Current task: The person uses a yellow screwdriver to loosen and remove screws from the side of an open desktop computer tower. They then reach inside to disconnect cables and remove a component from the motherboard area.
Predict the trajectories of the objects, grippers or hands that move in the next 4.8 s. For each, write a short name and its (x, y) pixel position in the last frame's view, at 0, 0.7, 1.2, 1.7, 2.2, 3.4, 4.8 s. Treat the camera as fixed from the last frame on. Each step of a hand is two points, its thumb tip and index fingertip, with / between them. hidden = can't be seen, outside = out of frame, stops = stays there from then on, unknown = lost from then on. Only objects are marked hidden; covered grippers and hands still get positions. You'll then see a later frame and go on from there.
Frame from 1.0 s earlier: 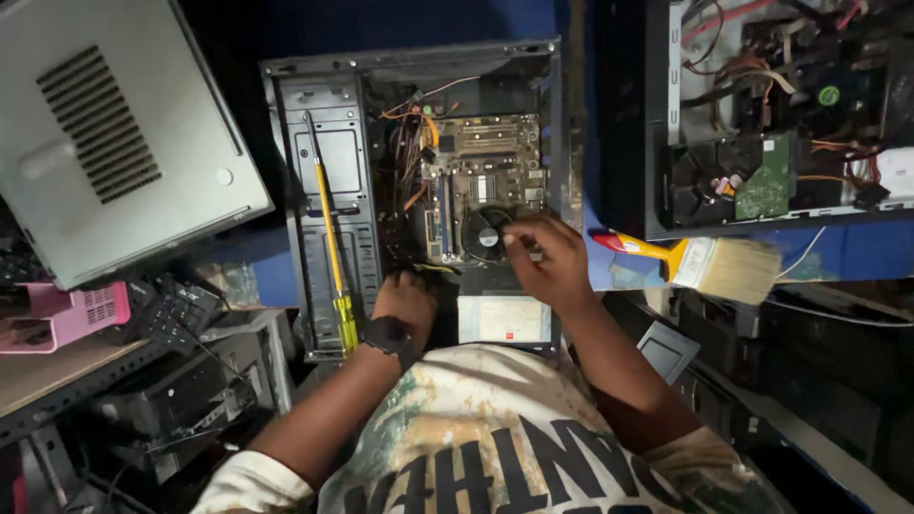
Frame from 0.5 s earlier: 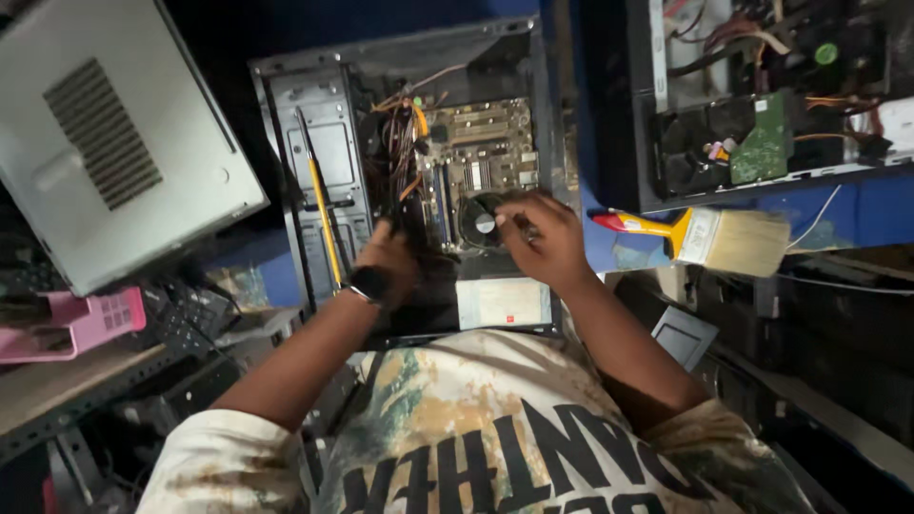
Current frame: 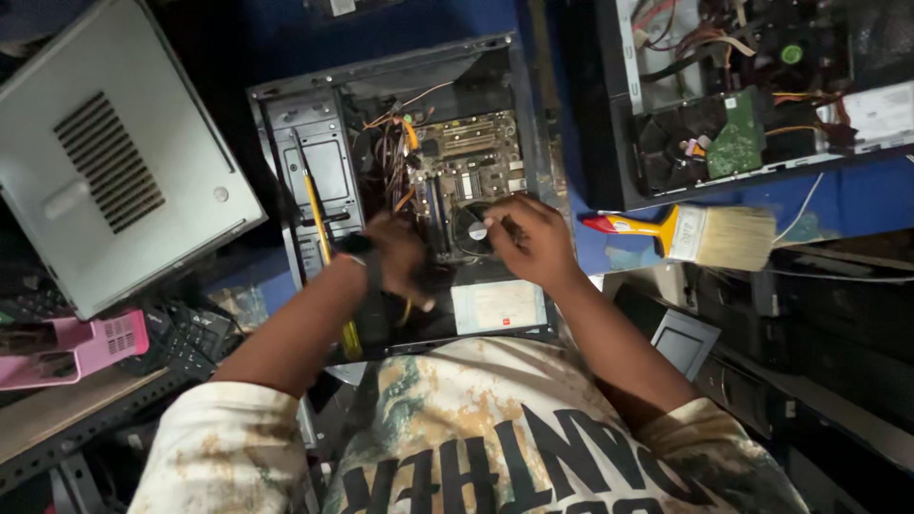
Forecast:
yellow and black power cable: (410, 300) (444, 242) (452, 232) (442, 237) (404, 272) (407, 251) (414, 264)
left hand: (426, 308)/(404, 271) (443, 231)/(417, 231) (445, 217)/(425, 232) (430, 235)/(425, 229) (423, 293)/(425, 295) (498, 240)/(502, 232) (530, 244)/(529, 244)
right hand: (490, 221)/(491, 216) (475, 241)/(477, 231) (463, 252)/(467, 242) (471, 240)/(468, 209) (484, 222)/(485, 214) (519, 203)/(523, 192) (521, 206)/(525, 198)

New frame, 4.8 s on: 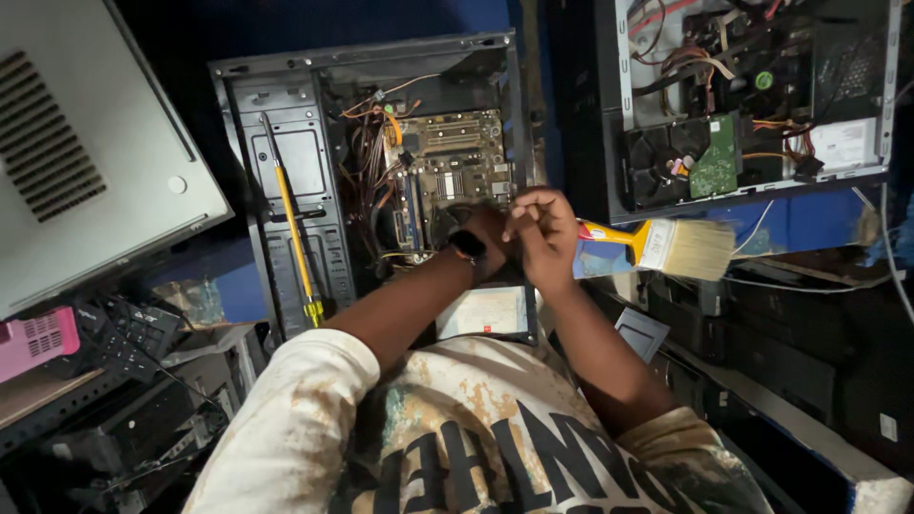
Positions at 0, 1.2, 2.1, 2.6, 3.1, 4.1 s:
yellow and black power cable: (396, 258) (454, 261) (386, 266) (481, 243) (473, 253) (491, 254)
left hand: (517, 243)/(515, 241) (447, 265)/(443, 259) (487, 249)/(487, 246) (480, 246)/(489, 240) (465, 250)/(468, 244) (490, 256)/(485, 250)

